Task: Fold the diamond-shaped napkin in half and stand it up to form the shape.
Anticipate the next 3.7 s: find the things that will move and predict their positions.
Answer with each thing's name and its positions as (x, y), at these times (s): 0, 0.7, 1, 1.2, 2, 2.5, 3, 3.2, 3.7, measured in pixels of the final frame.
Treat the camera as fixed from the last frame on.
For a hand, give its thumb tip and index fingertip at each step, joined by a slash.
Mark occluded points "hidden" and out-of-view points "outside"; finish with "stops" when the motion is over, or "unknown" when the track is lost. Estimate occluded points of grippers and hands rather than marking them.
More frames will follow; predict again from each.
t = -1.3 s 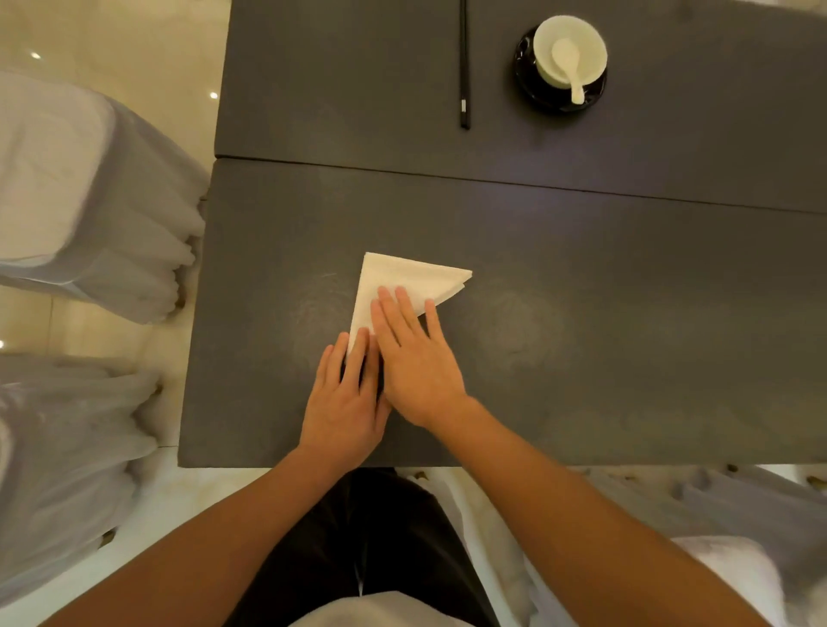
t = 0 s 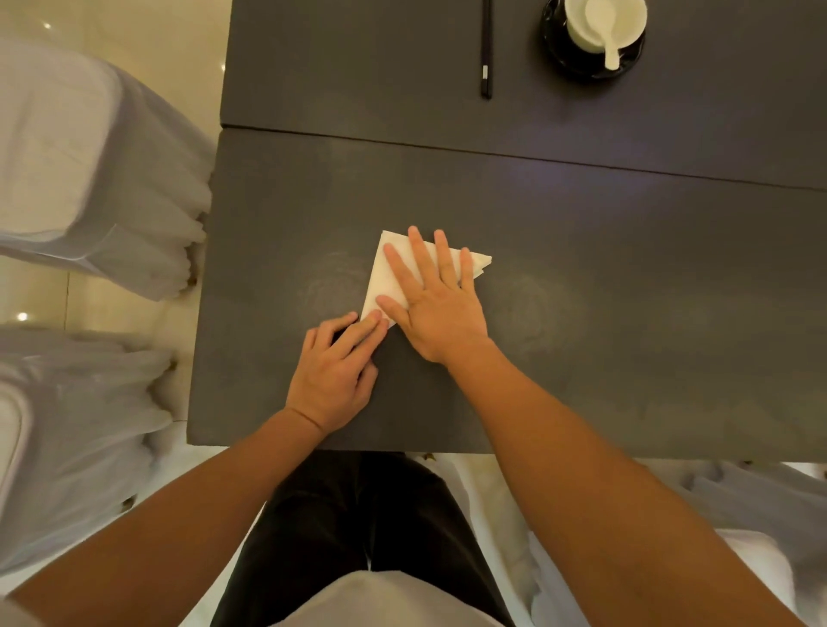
white folded napkin: (411, 268) (416, 294) (433, 323) (445, 334) (467, 304) (403, 121) outside outside outside
left hand: (369, 357)/(382, 320) (387, 323)/(374, 305) (388, 327)/(381, 320) (398, 338)/(391, 334) (426, 404)/(440, 358) (382, 136)/(392, 127) outside (355, 4)/outside outside
right hand: (385, 296)/(396, 245) (430, 299)/(466, 269) (466, 341)/(478, 337) (480, 358)/(480, 347) (553, 237)/(547, 220) (408, 176)/(409, 186) (369, 62)/(380, 60) (384, 55)/(392, 55) (391, 74)/(406, 80)

